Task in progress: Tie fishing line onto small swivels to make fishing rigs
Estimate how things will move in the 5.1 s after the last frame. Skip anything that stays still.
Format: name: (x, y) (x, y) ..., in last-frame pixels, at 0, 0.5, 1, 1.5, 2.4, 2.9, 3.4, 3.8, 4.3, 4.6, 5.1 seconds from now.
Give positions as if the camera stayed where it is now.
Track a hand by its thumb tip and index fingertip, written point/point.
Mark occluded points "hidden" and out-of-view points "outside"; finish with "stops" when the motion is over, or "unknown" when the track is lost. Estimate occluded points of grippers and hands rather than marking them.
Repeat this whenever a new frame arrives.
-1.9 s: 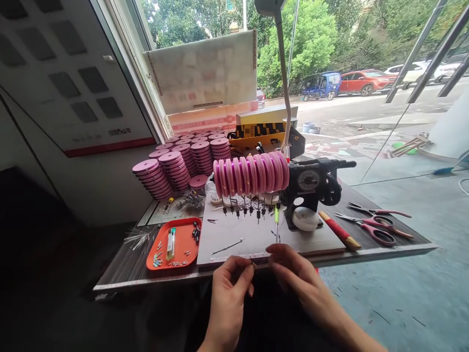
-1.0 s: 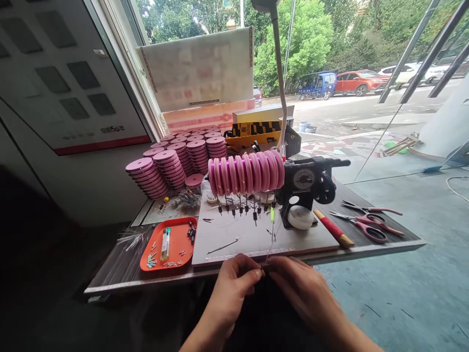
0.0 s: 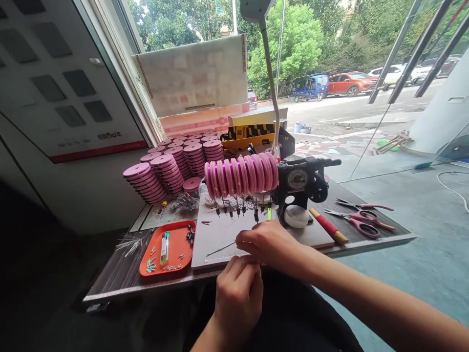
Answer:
fishing line with small swivel: (256, 258) (275, 274) (260, 266) (258, 256) (267, 273) (249, 259) (244, 262) (243, 257) (238, 257) (239, 253) (237, 264)
left hand: (257, 271)/(269, 276) (275, 278)/(267, 272) (265, 270)/(268, 278) (261, 273)/(271, 276) (261, 272)/(268, 278) (252, 268)/(256, 273) (250, 270)/(251, 271) (247, 264)/(249, 269) (243, 267)/(249, 268) (247, 266)/(251, 272) (248, 269)/(246, 268)
right hand: (242, 243)/(244, 247) (285, 291)/(275, 293) (260, 265)/(263, 277) (250, 248)/(249, 255) (275, 300)/(282, 323) (240, 250)/(236, 252) (243, 282)/(246, 296) (232, 251)/(231, 252) (232, 262)/(235, 273) (224, 247)/(225, 251) (236, 285)/(241, 299)

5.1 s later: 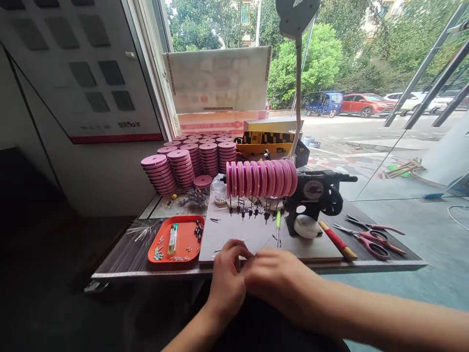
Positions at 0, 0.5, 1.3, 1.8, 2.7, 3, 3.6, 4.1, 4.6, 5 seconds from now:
fishing line with small swivel: (249, 259) (256, 258) (254, 255) (244, 259) (244, 259) (249, 252) (272, 270) (280, 279) (285, 279) (290, 279)
left hand: (259, 266)/(257, 265) (258, 261)/(256, 263) (254, 260)/(257, 263) (253, 264)/(255, 262) (253, 267)/(257, 265) (255, 268)/(261, 275) (271, 272)/(262, 269) (279, 279)/(273, 276) (286, 277)/(283, 287) (288, 279)/(286, 290)
right hand: (250, 278)/(253, 291) (257, 260)/(253, 266) (246, 247)/(244, 251) (246, 270)/(247, 281) (246, 274)/(248, 286) (221, 248)/(224, 253) (287, 280)/(282, 292) (283, 277)/(284, 290) (297, 296)/(300, 306) (310, 298)/(317, 315)

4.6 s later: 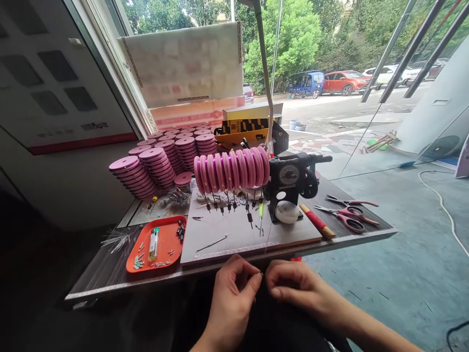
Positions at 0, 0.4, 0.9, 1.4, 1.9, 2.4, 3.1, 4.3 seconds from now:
fishing line with small swivel: (262, 275) (264, 275) (262, 276) (240, 259) (254, 268) (260, 274) (267, 279) (265, 276)
left hand: (264, 273)/(261, 283) (264, 275)/(263, 286) (261, 274)/(259, 284) (236, 266)/(245, 266) (252, 270)/(247, 268) (258, 275)/(254, 271) (264, 283)/(264, 283) (264, 275)/(261, 278)
right hand: (271, 293)/(277, 300) (280, 296)/(289, 310) (281, 309)/(288, 325) (232, 252)/(231, 256) (275, 263)/(270, 270) (267, 277)/(265, 288) (270, 255)/(267, 265) (274, 265)/(267, 273)

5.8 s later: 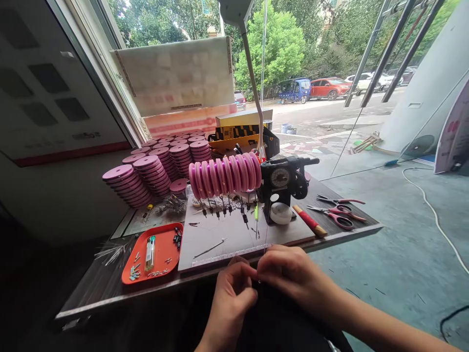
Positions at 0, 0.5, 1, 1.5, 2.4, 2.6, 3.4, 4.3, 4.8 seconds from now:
thin dark needle rod: (210, 249) (210, 249) (210, 249) (210, 249) (210, 249) (210, 249) hidden (206, 285) (213, 289)
fishing line with small swivel: (258, 278) (258, 277) (256, 276) (258, 275) (259, 268) (250, 263) (231, 260) (214, 276) hidden
left hand: (255, 295)/(258, 287) (256, 294)/(258, 285) (259, 289)/(257, 285) (263, 277)/(256, 277) (263, 263)/(260, 275) (252, 262)/(247, 271) (217, 265)/(221, 265) (210, 277)/(212, 273) unknown
right hand: (255, 273)/(260, 283) (254, 272)/(260, 282) (255, 275)/(257, 284) (258, 293)/(255, 292) (274, 244)/(275, 256) (265, 250)/(266, 260) (247, 260)/(245, 265) (235, 281)/(231, 276) (334, 208)/(329, 204)

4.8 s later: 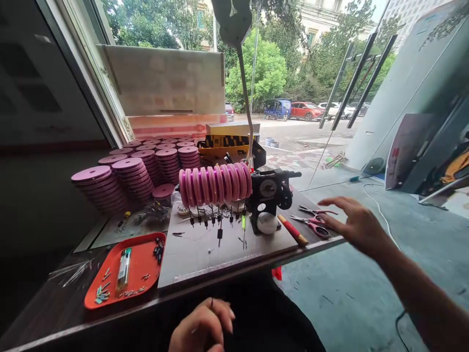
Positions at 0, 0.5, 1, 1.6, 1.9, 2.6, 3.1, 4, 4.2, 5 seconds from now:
pink-handled needle-nose pliers: (314, 212) (291, 249) (251, 312) (262, 297) (310, 226) (305, 228) (300, 229) stops
red and tan stick-shaped tool: (292, 229) (292, 229) (292, 229) (292, 229) (292, 229) (294, 228) (227, 255) (273, 235) (280, 232) (297, 240)
thin dark needle rod: (200, 312) (210, 317) (213, 316) (216, 317) (215, 315) (213, 312) (178, 242) hidden hidden (201, 304)

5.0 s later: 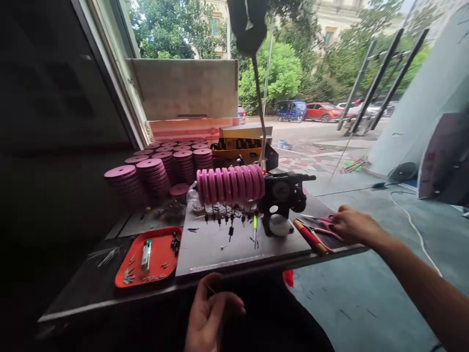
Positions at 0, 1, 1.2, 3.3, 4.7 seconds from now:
pink-handled scissors: (325, 221) (254, 299) (254, 298) (326, 229) (314, 228)
thin dark needle rod: (215, 293) (226, 320) (226, 323) (229, 318) (207, 272)
fishing line with small swivel: hidden (218, 307) (217, 306) (221, 297) hidden
left hand: (227, 294)/(221, 283) (221, 300)/(223, 308) (222, 300)/(225, 308) (224, 293)/(230, 298) (192, 235)/(195, 239)
right hand: (336, 221)/(336, 228) (273, 305)/(260, 293) (272, 305)/(261, 294) (321, 225)/(329, 228) (225, 332)/(228, 342)

